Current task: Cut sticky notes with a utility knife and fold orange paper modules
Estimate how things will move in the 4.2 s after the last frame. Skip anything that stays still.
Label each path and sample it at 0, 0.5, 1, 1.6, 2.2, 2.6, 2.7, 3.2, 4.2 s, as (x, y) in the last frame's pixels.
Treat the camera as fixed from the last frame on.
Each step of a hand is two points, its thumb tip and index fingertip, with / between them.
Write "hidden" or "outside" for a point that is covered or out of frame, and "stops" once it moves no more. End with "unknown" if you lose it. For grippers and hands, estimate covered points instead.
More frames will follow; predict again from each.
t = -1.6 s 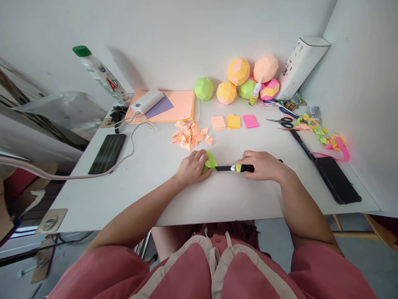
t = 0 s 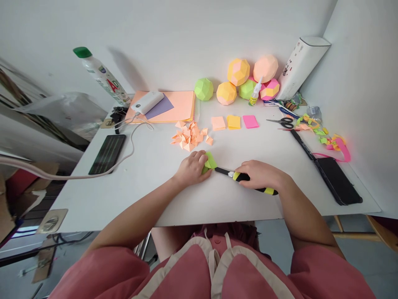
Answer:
black and yellow-green utility knife: hidden (242, 178) (239, 180) (239, 179) (236, 176) (237, 173) (235, 173) (234, 171) (229, 164)

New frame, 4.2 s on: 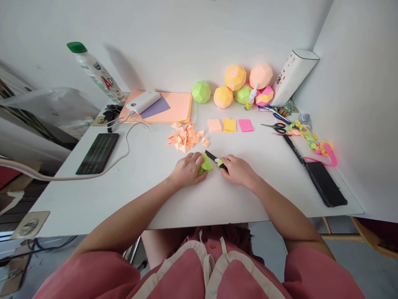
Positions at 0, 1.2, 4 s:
black and yellow-green utility knife: (225, 167) (236, 170) (239, 174)
right hand: (224, 169)/(222, 161) (237, 172)/(228, 168) (241, 179)/(230, 176)

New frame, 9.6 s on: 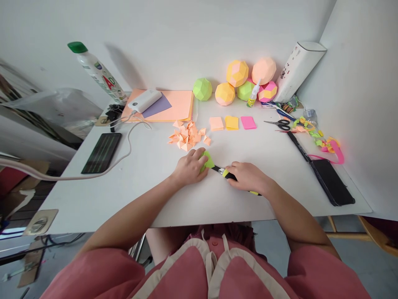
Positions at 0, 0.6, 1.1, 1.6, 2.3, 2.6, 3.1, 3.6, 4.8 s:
black and yellow-green utility knife: (231, 176) (233, 176) (233, 176) (232, 175) (229, 172) (229, 171) (227, 169) (227, 168) (233, 169)
right hand: (230, 179)/(227, 173) (231, 179)/(228, 173) (231, 178)/(229, 172) (231, 177)/(229, 172) (230, 174)/(228, 169) (229, 172)/(227, 166) (228, 169)/(225, 163) (227, 168)/(224, 161) (230, 171)/(224, 165)

